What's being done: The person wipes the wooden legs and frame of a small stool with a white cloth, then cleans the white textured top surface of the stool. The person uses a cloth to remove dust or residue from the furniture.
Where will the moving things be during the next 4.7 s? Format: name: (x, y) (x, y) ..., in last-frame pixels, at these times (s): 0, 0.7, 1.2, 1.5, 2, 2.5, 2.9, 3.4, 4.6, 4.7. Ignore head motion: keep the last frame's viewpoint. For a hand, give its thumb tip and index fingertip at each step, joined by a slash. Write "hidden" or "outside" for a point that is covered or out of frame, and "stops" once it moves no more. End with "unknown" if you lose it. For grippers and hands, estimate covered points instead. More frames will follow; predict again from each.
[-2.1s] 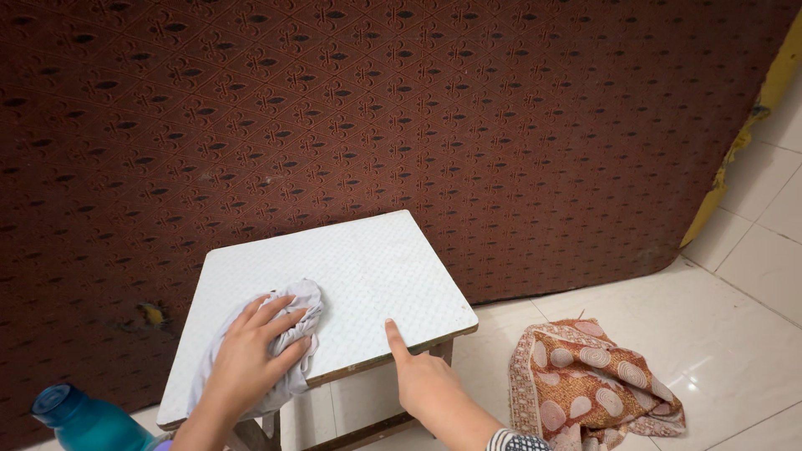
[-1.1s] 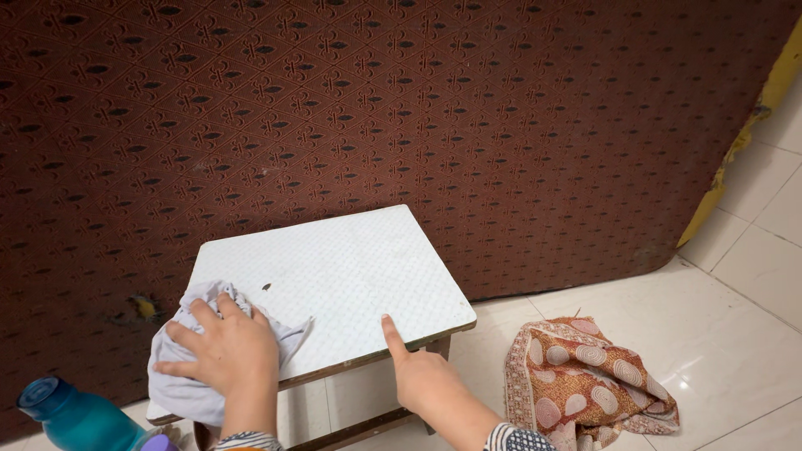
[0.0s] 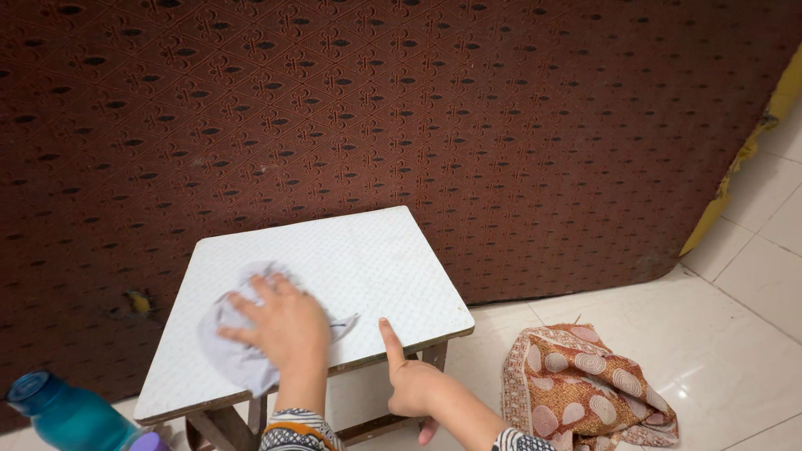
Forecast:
white cloth: (263, 326) (353, 280) (319, 278) (263, 309) (234, 374) (195, 387) (244, 373) (333, 346) (314, 420) (279, 394)
wooden stool with white top: (316, 309) (316, 309) (316, 309) (316, 309) (316, 309) (316, 309) (316, 309) (316, 309) (356, 353) (365, 353)
left hand: (309, 295)/(284, 272) (399, 271)/(384, 245) (354, 268)/(344, 242) (313, 296)/(299, 268) (265, 360)/(257, 321) (261, 366)/(234, 339) (305, 369)/(271, 346) (391, 375)/(368, 329) (325, 421)/(321, 354) (292, 394)/(289, 336)
right hand: (409, 405)/(399, 317) (407, 403)/(401, 323) (409, 400)/(396, 319) (408, 402)/(399, 321) (403, 403)/(397, 319) (401, 401)/(399, 316) (406, 400)/(397, 317) (407, 399)/(408, 320) (429, 424)/(418, 333) (441, 416)/(419, 333)

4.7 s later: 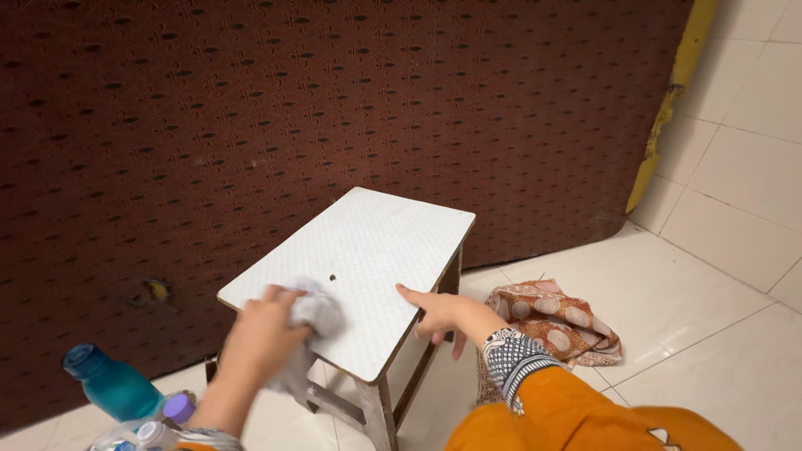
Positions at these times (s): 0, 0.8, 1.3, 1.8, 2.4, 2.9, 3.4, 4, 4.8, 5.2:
white cloth: (298, 332) (303, 305) (269, 330) (273, 311) (306, 289) (376, 293) (346, 302) (296, 315) (353, 306) (239, 328)
wooden stool with white top: (358, 282) (362, 300) (312, 311) (310, 288) stops
left hand: (309, 330)/(301, 291) (254, 275)/(241, 299) (261, 341)/(217, 298) (343, 330)/(320, 300) (353, 298)/(324, 265) (382, 298)/(377, 275) (364, 300)/(348, 278) (328, 306)/(303, 287) (378, 304)/(358, 277) (271, 321)/(251, 299)
right hand: (422, 336)/(400, 283) (445, 323)/(412, 273) (408, 299)/(391, 274) (410, 274)/(409, 223) (424, 279)/(435, 254) (414, 308)/(433, 275) (419, 318)/(418, 265) (427, 315)/(425, 293) (422, 339)/(414, 299) (417, 327)/(414, 300)

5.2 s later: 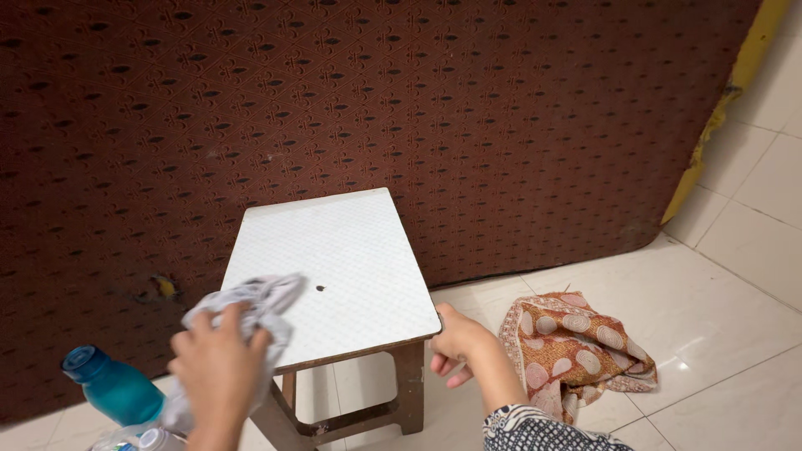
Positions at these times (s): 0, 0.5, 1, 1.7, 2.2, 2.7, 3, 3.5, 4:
white cloth: (236, 338) (406, 307) (260, 302) (234, 343) hidden hidden hidden hidden hidden
wooden stool with white top: (321, 291) (321, 291) (321, 291) (321, 291) (321, 291) (316, 296) (312, 294) (287, 335) (305, 294)
left hand: (272, 332)/(250, 305) (422, 310)/(422, 275) (286, 297)/(265, 275) (249, 355)/(234, 324) (168, 412)/(152, 408) (330, 343)/(307, 363) (326, 349)/(301, 366) (184, 413)/(174, 430) (194, 311)/(187, 325)
right hand: (436, 347)/(434, 313) (446, 348)/(445, 304) (444, 347)/(452, 308) (411, 317)/(385, 322) (314, 295)/(297, 312) (384, 310)/(368, 318) (409, 297)/(395, 303) (360, 279)/(346, 283) (400, 265)/(388, 264)

